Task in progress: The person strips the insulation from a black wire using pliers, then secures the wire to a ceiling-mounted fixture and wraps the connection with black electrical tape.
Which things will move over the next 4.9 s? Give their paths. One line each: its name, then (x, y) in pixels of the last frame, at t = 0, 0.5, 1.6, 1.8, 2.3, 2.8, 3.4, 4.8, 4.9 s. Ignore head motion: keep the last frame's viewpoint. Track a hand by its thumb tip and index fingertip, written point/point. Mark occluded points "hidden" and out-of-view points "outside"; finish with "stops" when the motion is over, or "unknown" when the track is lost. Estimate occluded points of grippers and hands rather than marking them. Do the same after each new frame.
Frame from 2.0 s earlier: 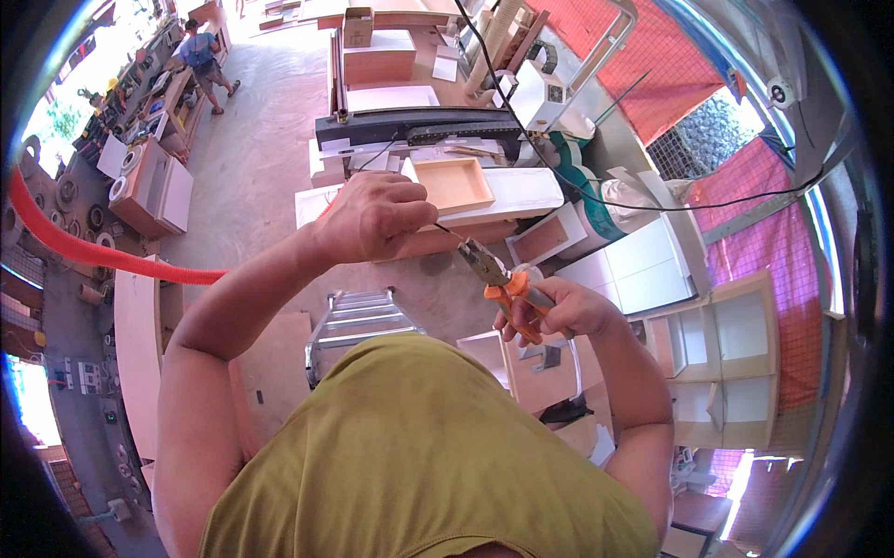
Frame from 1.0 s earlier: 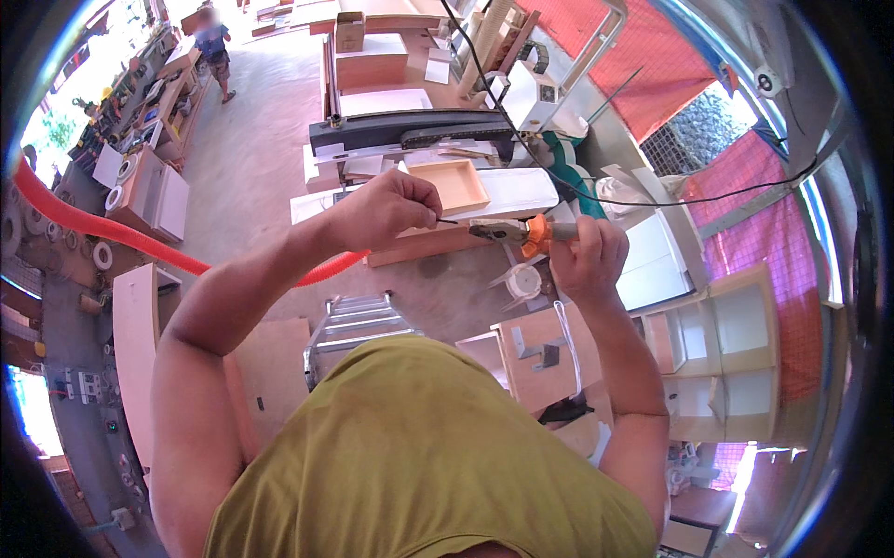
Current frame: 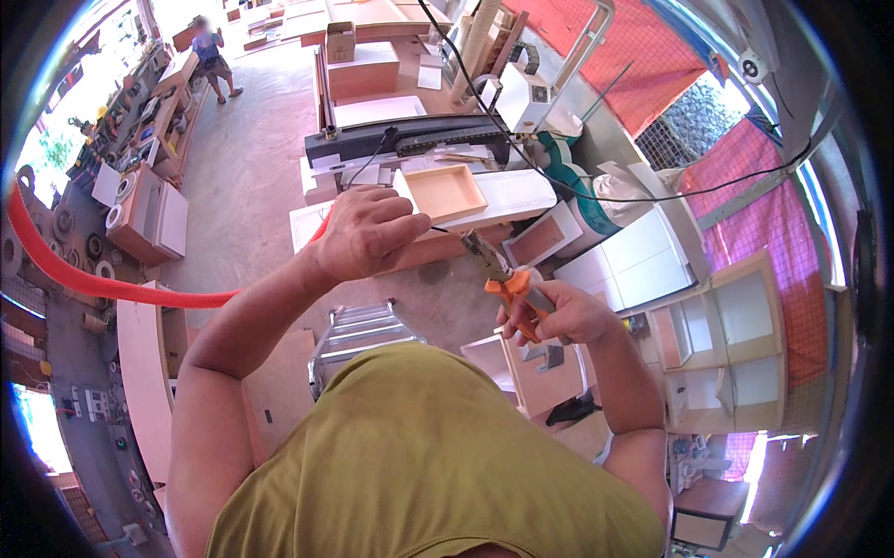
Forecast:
orange-handled pliers: (506, 282) (503, 283) (513, 264) (503, 257) (481, 251) (472, 252) (473, 264) (498, 305) (498, 309)
thin black wire: (437, 229) (440, 235) (444, 210) (445, 203) (442, 196) (439, 199) (436, 201) (436, 267) (435, 271)
red corrugated conduit: (140, 293) (140, 289) (143, 291) (152, 299) (160, 309) (159, 311) (153, 309) (148, 289) (148, 294)
left hand: (410, 229)/(420, 224) (416, 233)/(425, 233) (426, 216)/(426, 214) (429, 214)/(428, 213) (429, 208)/(426, 211) (427, 209)/(426, 211) (412, 220)/(425, 200) (408, 262)/(423, 260) (407, 265)/(422, 263)
right hand: (540, 339)/(509, 317) (538, 339)/(520, 324) (525, 310)/(512, 284) (504, 306)/(500, 280) (479, 301)/(478, 279) (468, 302)/(469, 285) (479, 320)/(461, 296) (546, 338)/(523, 337) (546, 341)/(523, 340)

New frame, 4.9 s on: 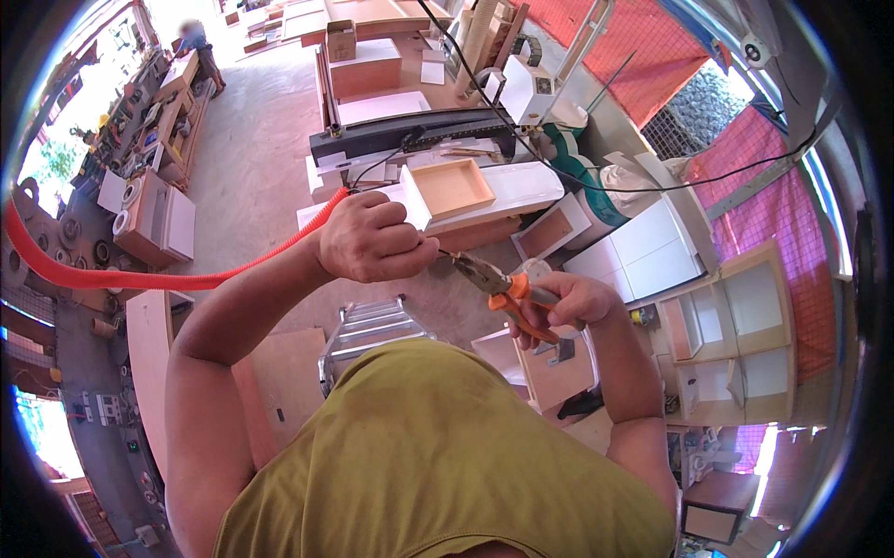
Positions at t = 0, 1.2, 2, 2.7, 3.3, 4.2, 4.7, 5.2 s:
orange-handled pliers: (507, 290) (509, 267) (514, 267) (519, 243) (514, 233) (547, 224) stops
thin black wire: (443, 251) (440, 218) (446, 226) (446, 208) (455, 190) (464, 200) (466, 208) (472, 217)
left hand: (414, 246)/(429, 243) (412, 222)/(425, 215) (418, 229)/(432, 220) (433, 212)/(428, 211) (443, 195)/(440, 196) (448, 198)/(446, 195) (451, 203)/(449, 202) (453, 211)/(450, 208)
right hand: (557, 322)/(534, 322) (536, 313)/(520, 296) (538, 308)/(529, 293) (540, 280)/(542, 259) (525, 275)/(531, 253) (576, 239)/(571, 222) (574, 239)/(572, 228) (574, 244)/(571, 230)

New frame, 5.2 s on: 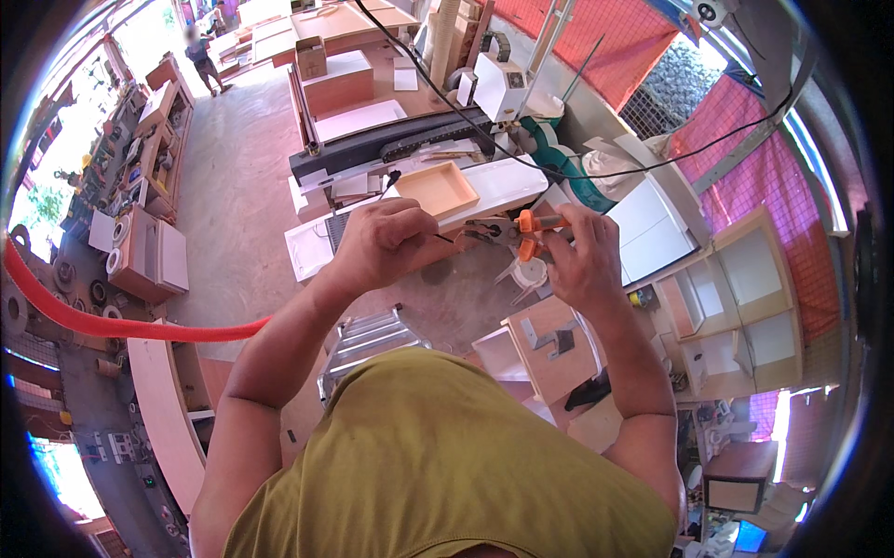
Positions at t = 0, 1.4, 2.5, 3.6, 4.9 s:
thin black wire: (443, 237) (443, 216) (443, 225) (444, 225) (453, 237)

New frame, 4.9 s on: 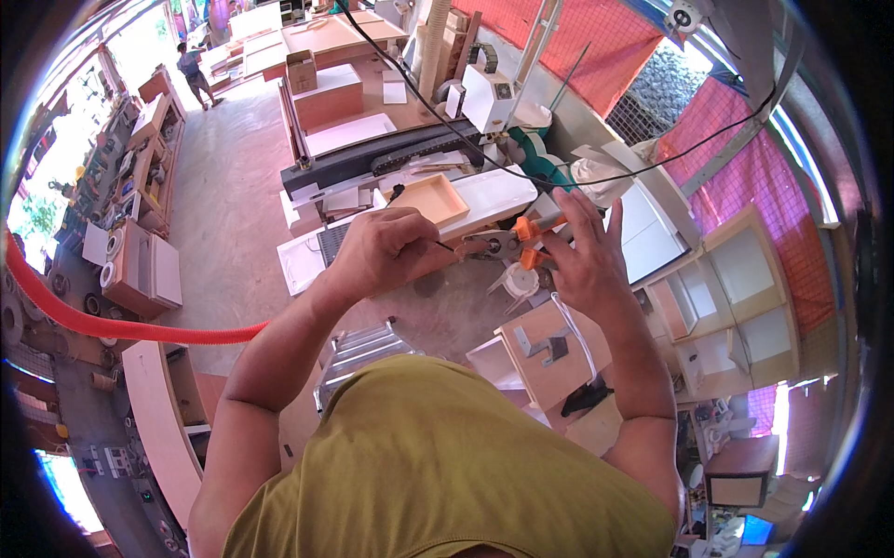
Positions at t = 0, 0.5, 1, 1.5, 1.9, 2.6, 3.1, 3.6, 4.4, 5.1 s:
orange-handled pliers: (521, 243) (516, 254) (516, 257) (511, 257) (510, 260) (509, 262) (514, 261) (527, 245) (530, 244) (534, 238)
thin black wire: (444, 246) (448, 260) (449, 260) (446, 264) (446, 266) (447, 268) (450, 257) (439, 244) (453, 243) (454, 240)
red corrugated conduit: (147, 331) (147, 328) (148, 331) (149, 330) (148, 328) (148, 332) (150, 319) (150, 316) (162, 300) (160, 296)
left hand: (427, 240)/(426, 239) (429, 257)/(429, 252) (435, 260)/(429, 255) (431, 262)/(428, 258) (429, 261)/(431, 258) (432, 262)/(430, 259) (429, 256)/(434, 251) (424, 241)/(431, 241) (447, 242)/(446, 248) (445, 235)/(446, 241)
right hand: (555, 256)/(548, 238) (548, 259)/(541, 248) (549, 262)/(549, 255) (547, 264)/(538, 252) (543, 260)/(542, 254) (543, 258)/(549, 261) (544, 277)/(542, 266) (565, 244)/(546, 219) (557, 247)/(562, 243) (561, 236)/(564, 230)

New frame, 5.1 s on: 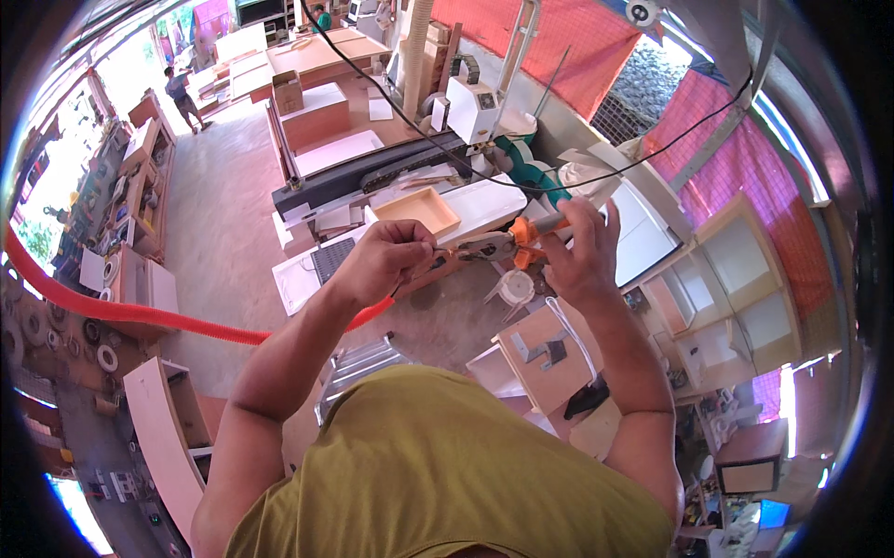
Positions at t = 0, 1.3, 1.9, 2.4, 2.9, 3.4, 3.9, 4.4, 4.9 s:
orange-handled pliers: (518, 243) (683, 209) (720, 160) (723, 105) (721, 88) (720, 90) (717, 89) (717, 99) (711, 101)
thin black wire: (440, 250) (663, 36) (657, 32) (652, 35) (652, 36) (651, 40) (650, 39) (660, 39) (657, 39)
red corrugated conduit: (161, 317) (201, 276) (201, 264) (201, 272) (199, 276) (193, 277) stops
left hand: (431, 246)/(432, 252) (647, 39)/(642, 33) (636, 31)/(640, 26) (631, 29)/(633, 26) (629, 29)/(634, 28) (629, 31)/(633, 30) (631, 30)/(634, 27) (639, 34)/(649, 28) (638, 34)/(646, 27)
right hand: (545, 238)/(547, 233) (670, 241)/(685, 206) (714, 204)/(730, 179) (745, 138)/(753, 116) (750, 122)/(752, 111) (751, 125)/(752, 112) (749, 123)/(750, 110) (746, 147)/(741, 119) (743, 155)/(733, 129)

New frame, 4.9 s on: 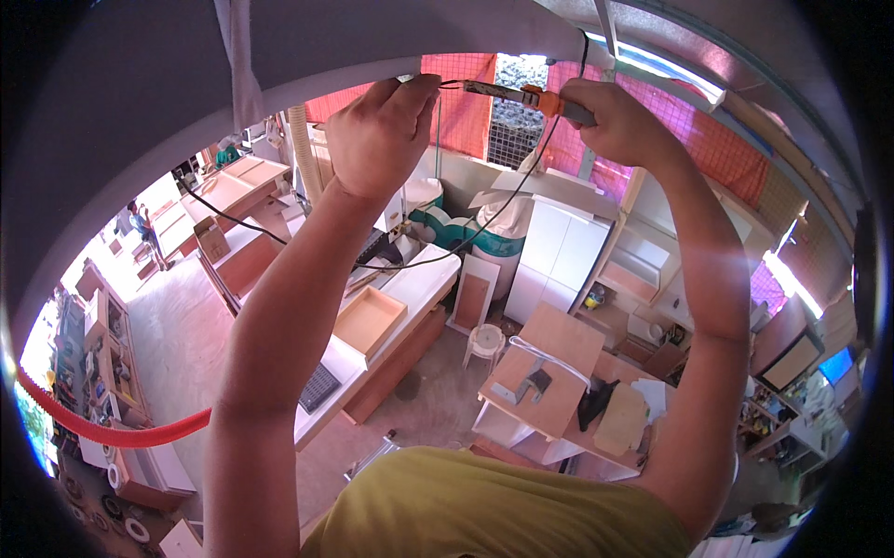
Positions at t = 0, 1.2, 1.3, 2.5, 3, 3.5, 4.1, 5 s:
orange-handled pliers: (535, 99) (521, 96) (522, 94) (521, 107) (522, 139) (538, 111) (520, 113) (529, 129)
thin black wire: (447, 84) (431, 102) (432, 100) (430, 99) (428, 104) (427, 103) (430, 104) (436, 102)
left hand: (430, 90)/(432, 81) (417, 107)/(418, 100) (416, 107)/(417, 101) (408, 102)/(418, 94) (404, 105)/(414, 98) (405, 107)/(412, 99) (408, 105)/(414, 101) (405, 104)/(420, 96)
right hand: (588, 126)/(567, 109) (564, 99)/(566, 90) (564, 99)/(567, 91) (557, 122)/(563, 113) (576, 176)/(563, 175) (575, 121)/(580, 107) (558, 121)/(565, 114) (580, 168)/(563, 161)

